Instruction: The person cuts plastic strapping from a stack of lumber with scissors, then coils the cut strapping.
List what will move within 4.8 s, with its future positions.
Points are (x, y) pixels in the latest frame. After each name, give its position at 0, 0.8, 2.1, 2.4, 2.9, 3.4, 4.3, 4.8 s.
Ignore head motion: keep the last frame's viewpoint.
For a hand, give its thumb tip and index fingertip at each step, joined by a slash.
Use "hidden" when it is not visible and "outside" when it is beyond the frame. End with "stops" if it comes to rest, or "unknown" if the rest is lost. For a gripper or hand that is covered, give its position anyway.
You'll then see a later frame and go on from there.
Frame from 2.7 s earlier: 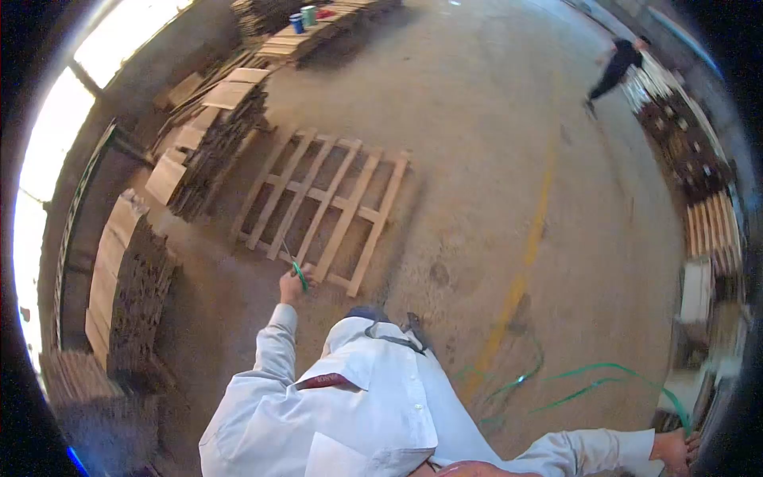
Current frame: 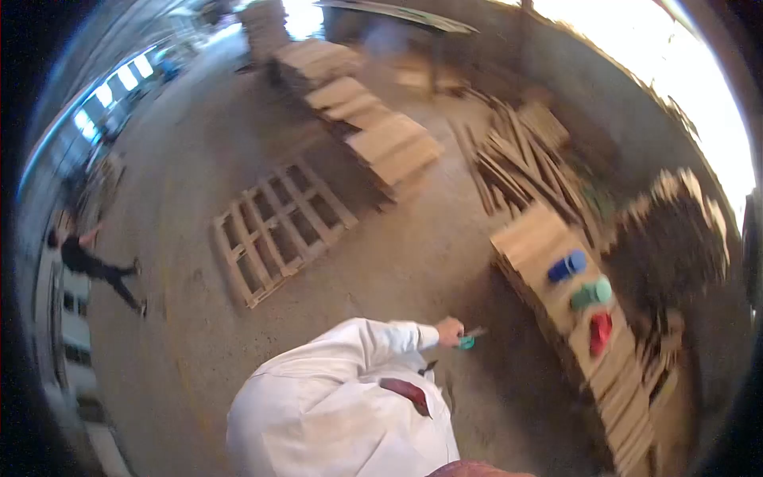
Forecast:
green-handled scissors: (467, 339) (563, 345) hidden (587, 334) (587, 334) (587, 334) hidden hidden
green plastic strapping: hidden (618, 461) (674, 303) (688, 287) (596, 263) (522, 223) (505, 133) (456, 131)
left hand: (467, 345)/(468, 339) (578, 337)/(577, 338) (676, 333)/(676, 329) (668, 258)/(662, 255) (603, 259)/(587, 256) (544, 222)/(529, 222) (517, 108)/(511, 115) (446, 83)/(446, 100)
right hand: outside outside/(636, 474) (672, 359)/(668, 363) (678, 345)/(673, 347) (594, 298)/(585, 289) (528, 264)/(529, 259) (517, 169)/(514, 182) (483, 180)/(479, 178)

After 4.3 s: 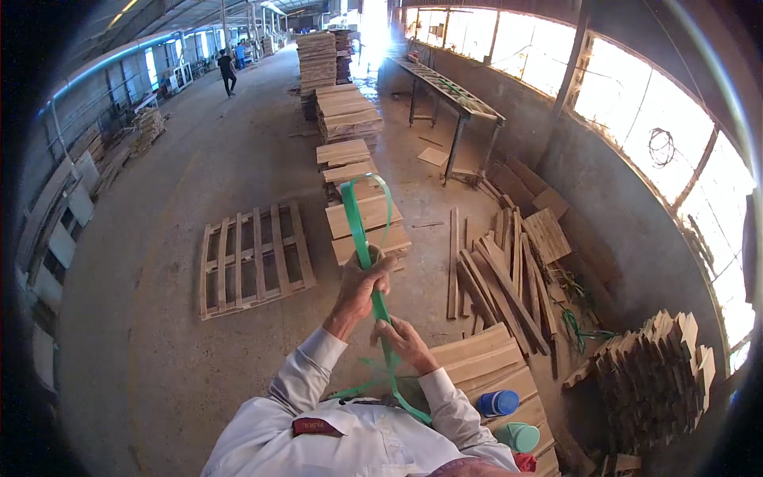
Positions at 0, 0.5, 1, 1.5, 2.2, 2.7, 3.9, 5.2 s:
green plastic strapping: (372, 280) (308, 266) (321, 277) (346, 316) (344, 304) (320, 276) (361, 278) (369, 234)
left hand: (386, 255)/(380, 262) (295, 215)/(297, 233) (320, 263)/(309, 256) (339, 327)/(330, 309) (326, 299)/(326, 294) (333, 289)/(330, 291) (375, 287)/(376, 288) (381, 249)/(381, 233)
right hand: (379, 322)/(378, 333) (335, 322)/(337, 317) (334, 327)/(338, 317) (340, 327)/(339, 318) (349, 314)/(345, 302) (352, 260)/(351, 265) (410, 205)/(395, 220) (352, 217)/(356, 219)

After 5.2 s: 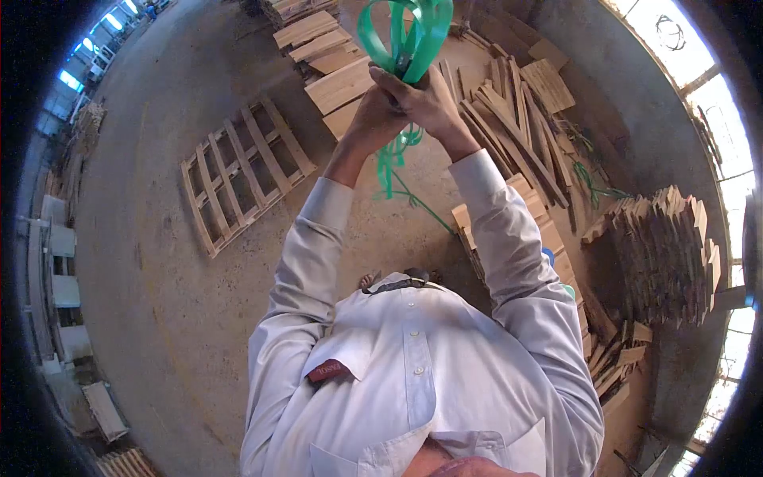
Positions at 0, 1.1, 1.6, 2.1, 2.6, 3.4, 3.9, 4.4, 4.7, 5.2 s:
green plastic strapping: (402, 89) (437, 80) (405, 152) (394, 166) (385, 173) (394, 178) (411, 169) (429, 132) (431, 136) (422, 143)
left hand: (422, 106)/(414, 86) (438, 192)/(433, 181) (410, 195)/(391, 178) (391, 188)/(377, 177) (385, 182)/(376, 164) (372, 187)/(376, 179) (360, 172)/(357, 167) (318, 142)/(309, 133) (292, 132)/(288, 127) (303, 127)/(290, 130)
right hand: (378, 71)/(379, 74) (410, 84)/(419, 86) (393, 148)/(399, 162) (386, 196)/(377, 169) (387, 208)/(381, 182) (391, 210)/(386, 200) (404, 185)/(414, 186) (422, 146)/(419, 148) (416, 148)/(426, 154) (406, 145)/(419, 159)

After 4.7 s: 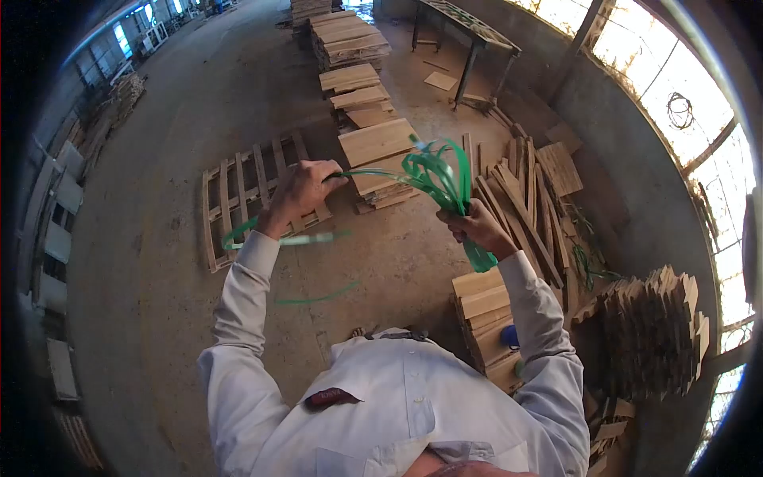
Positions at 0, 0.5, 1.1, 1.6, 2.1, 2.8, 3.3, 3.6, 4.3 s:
green plastic strapping: (458, 209) (449, 213) (437, 217) (442, 204) (486, 168) (416, 225) (439, 222) (477, 210) (424, 196)
left hand: (342, 179)/(338, 173) (351, 177)/(338, 176) (411, 242)/(417, 225) (423, 218)/(430, 206) (384, 250)/(393, 240) (405, 234)/(388, 222) (372, 210)/(367, 195) (323, 179)/(318, 180) (407, 153)/(412, 164)
right hand: (443, 217)/(450, 224) (435, 213)/(442, 227) (421, 210)/(426, 220) (428, 195)/(425, 201) (479, 153)/(474, 156) (401, 228)/(399, 226) (426, 230)/(428, 231) (462, 215)/(459, 213) (410, 197)/(410, 192)

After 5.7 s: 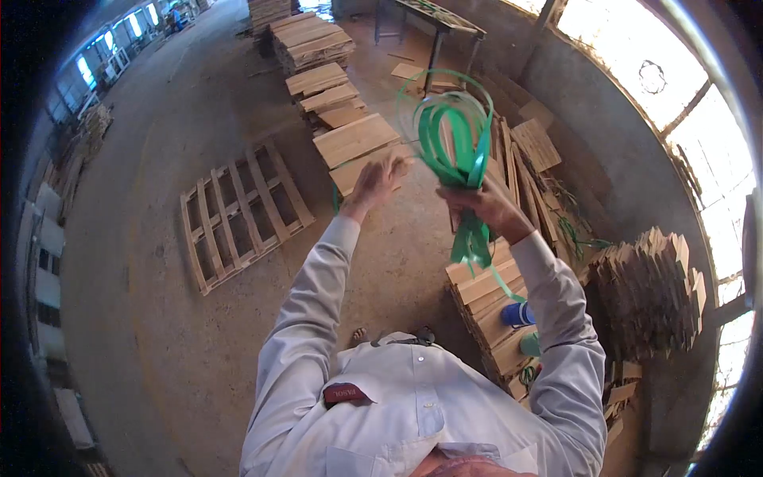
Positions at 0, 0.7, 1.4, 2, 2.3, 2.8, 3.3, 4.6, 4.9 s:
green plastic strapping: (465, 187) (460, 226) (406, 227) (415, 215) (420, 232) (402, 285) (404, 257) (400, 278) (419, 259)
left hand: (403, 176)/(399, 161) (405, 224)/(396, 220) (347, 248)/(350, 256) (368, 273)/(363, 281) (380, 292)/(377, 296) (359, 247)/(352, 242) (359, 283)/(363, 285) (374, 240)/(362, 242) (382, 272)/(382, 271)
right hand: (442, 193)/(450, 193) (448, 228)/(447, 220) (404, 244)/(405, 222) (410, 224)/(413, 210) (417, 243)/(422, 226) (402, 288)/(401, 279) (397, 269)/(405, 245) (401, 285)/(403, 268) (415, 265)/(427, 244)

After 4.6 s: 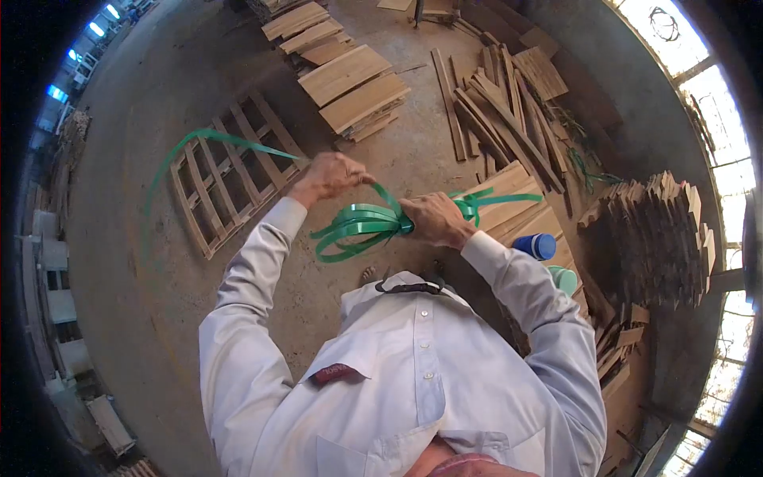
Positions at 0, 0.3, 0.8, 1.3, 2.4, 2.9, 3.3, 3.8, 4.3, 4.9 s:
green plastic strapping: (403, 219) (423, 196) (422, 195) (416, 208) (438, 197) (438, 194) (429, 226) (469, 201) (451, 203) (441, 205)
left hand: (370, 179)/(358, 183) (384, 213)/(383, 212) (408, 241)/(401, 249) (415, 221)/(410, 230) (420, 232)/(413, 241) (442, 203)/(428, 204) (412, 180)/(404, 180) (432, 225)/(425, 230) (436, 242)/(430, 253) (441, 174)/(429, 163)
right hand: (405, 228)/(406, 209) (420, 204)/(431, 179) (418, 198)/(435, 186) (418, 211)/(422, 203) (433, 205)/(445, 193) (434, 201)/(445, 193) (422, 246)/(436, 217) (467, 192)/(461, 202) (435, 205)/(445, 206) (429, 223)/(446, 200)

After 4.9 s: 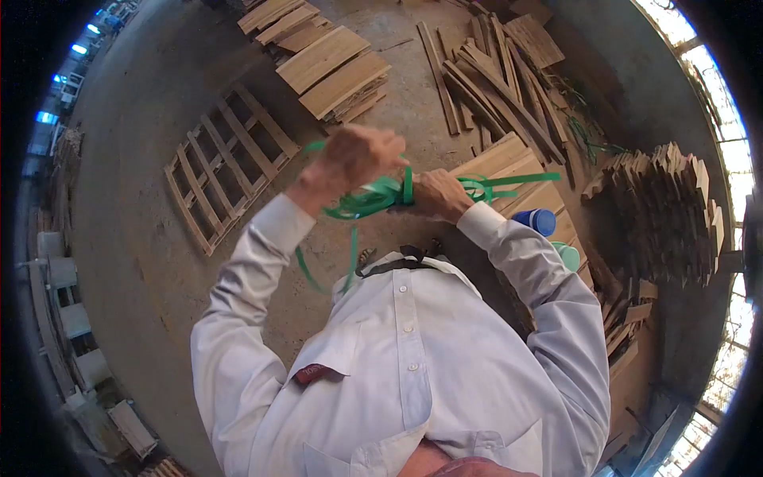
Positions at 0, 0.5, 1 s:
green plastic strapping: (407, 193) (440, 175) (457, 132)
left hand: (398, 161)/(386, 150) (396, 182)/(400, 193) (393, 169)/(389, 168)
right hand: (397, 213)/(416, 185) (426, 188)/(443, 163) (432, 136)/(451, 132)

